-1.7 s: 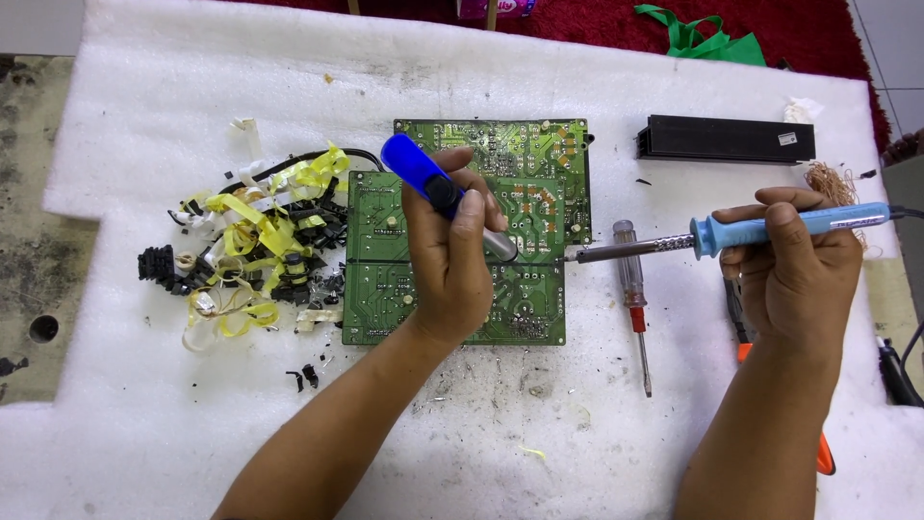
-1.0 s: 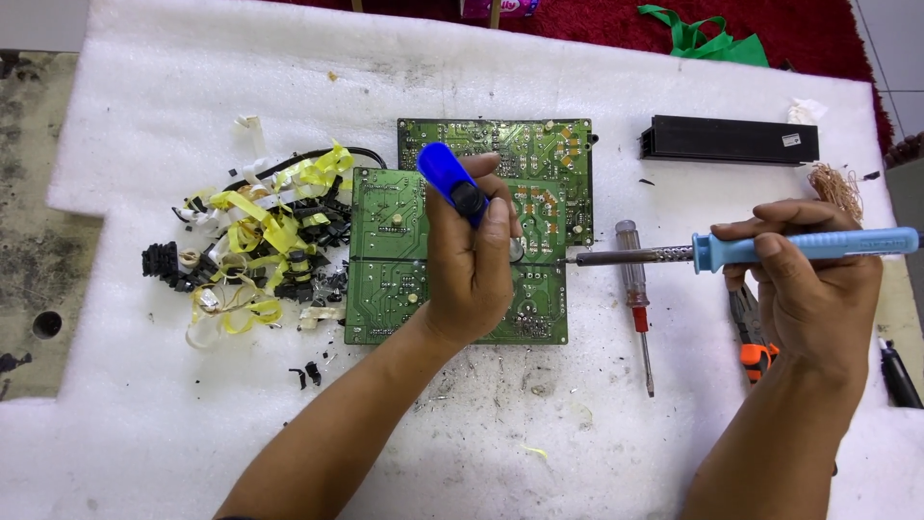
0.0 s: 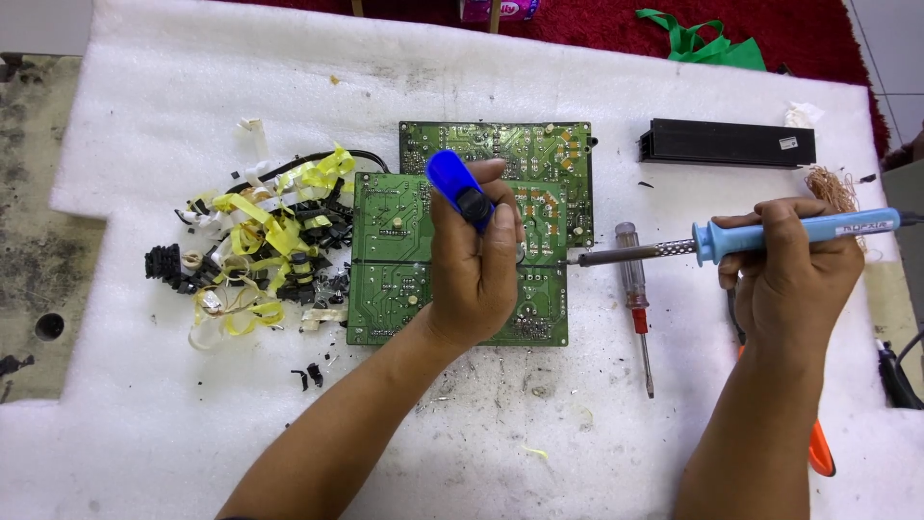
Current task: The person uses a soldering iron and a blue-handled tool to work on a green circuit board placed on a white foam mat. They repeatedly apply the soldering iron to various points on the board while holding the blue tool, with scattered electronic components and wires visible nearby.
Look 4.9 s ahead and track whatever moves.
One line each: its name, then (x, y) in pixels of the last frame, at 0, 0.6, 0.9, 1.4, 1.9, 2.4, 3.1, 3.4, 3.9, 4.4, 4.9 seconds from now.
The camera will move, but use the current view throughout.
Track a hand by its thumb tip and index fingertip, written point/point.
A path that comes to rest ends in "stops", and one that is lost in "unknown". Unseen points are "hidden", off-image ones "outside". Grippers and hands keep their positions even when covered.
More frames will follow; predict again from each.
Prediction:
light blue soldering iron: (733, 240) (730, 236) (729, 235) (729, 236) (730, 245) (734, 281) (720, 320) (716, 323) (712, 329) (712, 330) (730, 318)
blue desoldering pump: (475, 207) (473, 205) (473, 204) (474, 204) (472, 204) (474, 206) (487, 212) (492, 217) (492, 211) (494, 214) (503, 219)
left hand: (502, 212)/(501, 176) (502, 213)/(499, 176) (503, 213)/(501, 175) (503, 213)/(501, 176) (502, 212)/(500, 174) (505, 214)/(501, 175) (522, 222)/(509, 176) (528, 226)/(512, 179) (525, 218)/(512, 172) (527, 221)/(513, 177) (535, 229)/(523, 182)
right hand: (771, 201)/(763, 221) (774, 195)/(768, 217) (770, 193)/(765, 217) (768, 198)/(766, 218) (762, 206)/(773, 231) (744, 256)/(765, 281) (716, 318)/(739, 321) (711, 331)/(738, 327) (697, 340)/(728, 329) (699, 348)/(730, 333) (730, 338)/(749, 314)

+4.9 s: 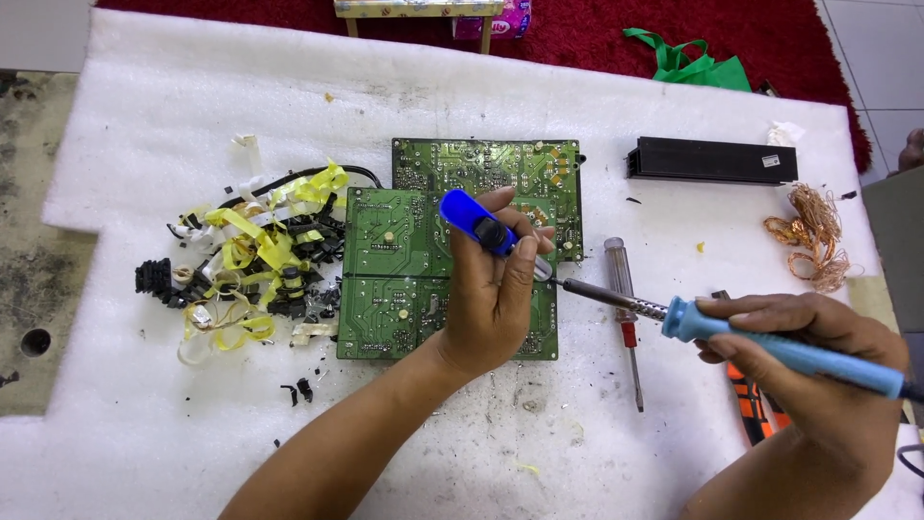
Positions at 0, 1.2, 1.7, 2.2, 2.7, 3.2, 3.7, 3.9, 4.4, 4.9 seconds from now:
light blue soldering iron: (718, 332) (730, 279) (711, 284) (701, 284) (701, 288) (695, 294) (697, 276) (695, 276) (672, 277) (671, 277)
blue desoldering pump: (494, 235) (436, 215) (491, 240) (492, 241) (494, 243) (501, 242) (504, 232) (500, 229) (494, 227) (492, 224)
left hand: (526, 245)/(513, 200) (439, 198)/(444, 156) (517, 235)/(528, 219) (524, 240)/(531, 221) (527, 243)/(531, 223) (535, 254)/(539, 226) (535, 249)/(540, 215) (534, 244)/(538, 212) (530, 240)/(530, 207) (530, 240)/(529, 208)
right hand: (718, 352)/(736, 329) (778, 233)/(768, 227) (740, 236)/(736, 227) (727, 246)/(716, 228) (727, 253)/(712, 227) (716, 271)/(701, 237) (722, 229)/(713, 234) (723, 228)/(714, 235) (696, 234)/(689, 239) (696, 235)/(692, 241)

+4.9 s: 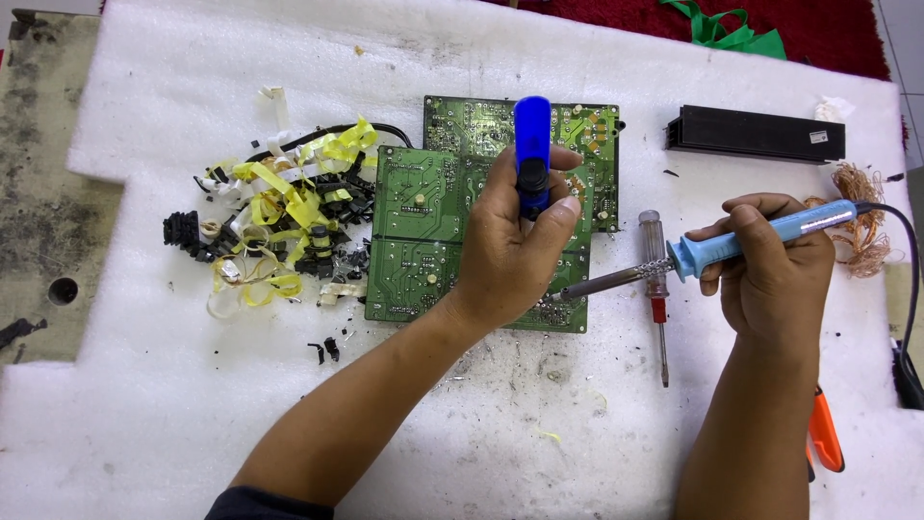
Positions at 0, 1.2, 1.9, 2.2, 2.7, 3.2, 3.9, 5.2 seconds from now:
light blue soldering iron: (706, 251) (724, 218) (738, 209) (727, 205) (684, 210) (662, 220) (659, 234) (656, 234)
blue desoldering pump: (533, 183) (306, 167) (356, 181) (376, 194) (317, 149) (366, 122) (374, 124) (407, 96)
left hand: (572, 202)/(573, 167) (312, 149)/(291, 110) (374, 168)/(376, 128) (394, 182)/(405, 146) (348, 137)/(324, 91) (400, 124)/(382, 75) (397, 129)/(401, 92) (430, 100)/(439, 66)
right hand: (738, 208)/(732, 214) (769, 186)/(758, 204) (807, 182)/(773, 198) (766, 196)/(764, 196) (694, 212)/(717, 191) (678, 229)/(707, 208) (675, 240)/(703, 229) (675, 238)/(701, 227)

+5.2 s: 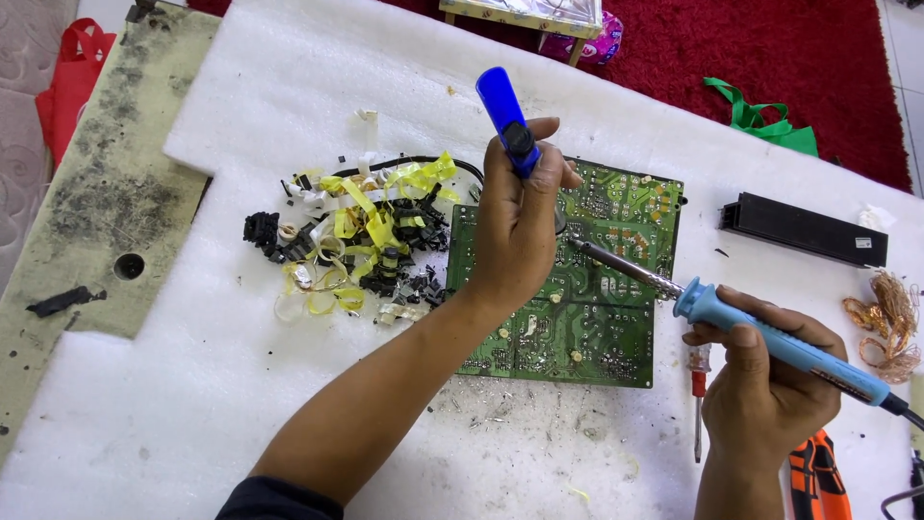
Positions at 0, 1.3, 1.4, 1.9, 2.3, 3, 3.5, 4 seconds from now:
light blue soldering iron: (722, 315) (688, 348) (684, 350) (692, 357) (789, 331) (748, 308) (720, 306) (721, 307)
blue desoldering pump: (523, 152) (532, 158) (531, 158) (536, 160) (630, 238) (477, 138) (462, 134) (480, 122)
left hand: (549, 161)/(556, 130) (556, 166)/(564, 138) (556, 166)/(564, 138) (561, 170)/(571, 143) (642, 256)/(655, 228) (472, 116)/(501, 109) (453, 118)/(484, 106) (505, 127)/(503, 97)
right hand: (742, 323)/(769, 317) (685, 367)/(707, 357) (677, 373)/(696, 358) (692, 385)/(706, 367) (812, 357)/(842, 345) (793, 317)/(788, 306) (763, 316)/(759, 303) (764, 310)/(763, 299)

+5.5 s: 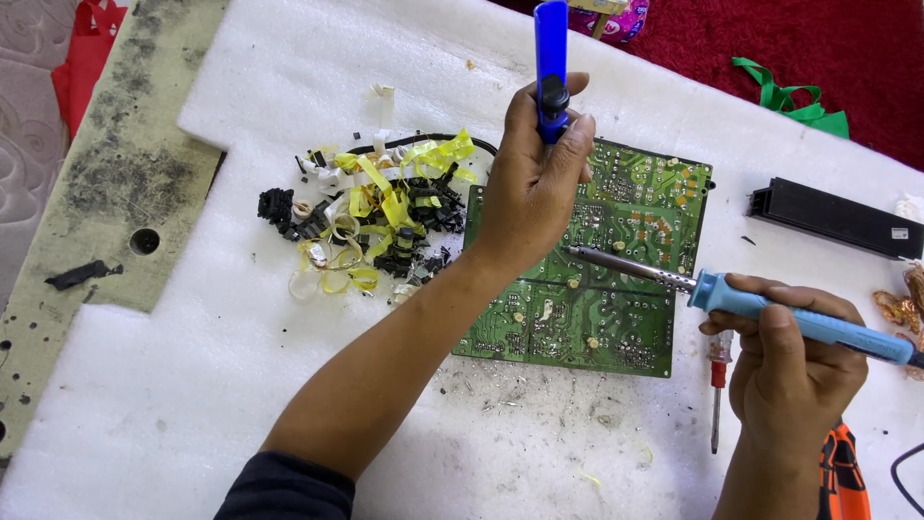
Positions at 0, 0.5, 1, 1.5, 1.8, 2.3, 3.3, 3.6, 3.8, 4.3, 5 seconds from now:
light blue soldering iron: (736, 300) (727, 317) (791, 310) (768, 308) (763, 303) (779, 295) (838, 316) (834, 307) (821, 312) (831, 316) (834, 323)
blue desoldering pump: (553, 116) (565, 124) (598, 139) (535, 141) (510, 135) (490, 107) (612, 155) (624, 166) stops
left hand: (582, 126)/(582, 82) (594, 137)/(594, 89) (619, 161)/(631, 119) (523, 103)/(552, 181) (494, 87)/(531, 173) (481, 76)/(510, 62) (632, 175)/(646, 136) (638, 183)/(659, 155) stops
right hand: (773, 304)/(776, 295) (755, 327)/(764, 315) (867, 328)/(864, 314) (831, 317)/(828, 310) (823, 312)/(820, 303) (845, 308)/(837, 299) outside/(914, 307) outside/(906, 302) (899, 308)/(878, 299) outside/(905, 304) outside/(902, 312)

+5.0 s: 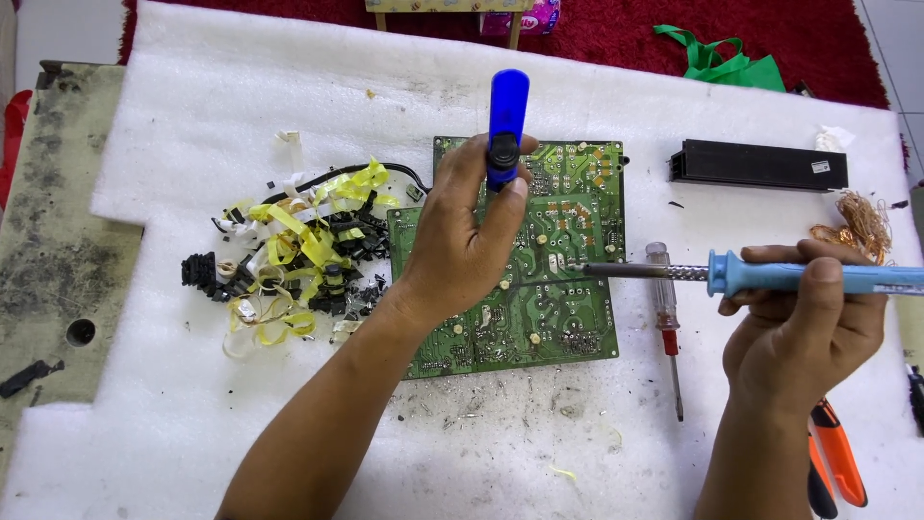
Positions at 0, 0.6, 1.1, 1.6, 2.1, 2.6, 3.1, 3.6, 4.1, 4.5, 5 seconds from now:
light blue soldering iron: (749, 274) (746, 275) (743, 272) (736, 263) (732, 261) (734, 264) (731, 272) (721, 281) (725, 261) (723, 259) (798, 268)
blue desoldering pump: (501, 168) (504, 166) (501, 162) (501, 159) (502, 160) (503, 161) (488, 158) (499, 191) (496, 192) (501, 196) (521, 202)
left hand: (516, 184)/(530, 151) (520, 184)/(533, 154) (520, 180)/(530, 143) (520, 179)/(535, 143) (521, 178)/(537, 144) (522, 180)/(538, 146) (511, 177)/(526, 147) (524, 204)/(531, 164) (522, 203)/(526, 165) (525, 209)/(531, 167) (550, 229)/(570, 197)
right hand: (825, 260)/(806, 251) (825, 262)/(808, 249) (827, 263)/(808, 250) (806, 243)/(783, 242) (798, 242)/(776, 242) (800, 246)/(778, 244) (789, 257)/(782, 253) (761, 271)/(775, 264) (769, 235)/(771, 246) (763, 234)/(775, 246) (895, 252)/(844, 262)

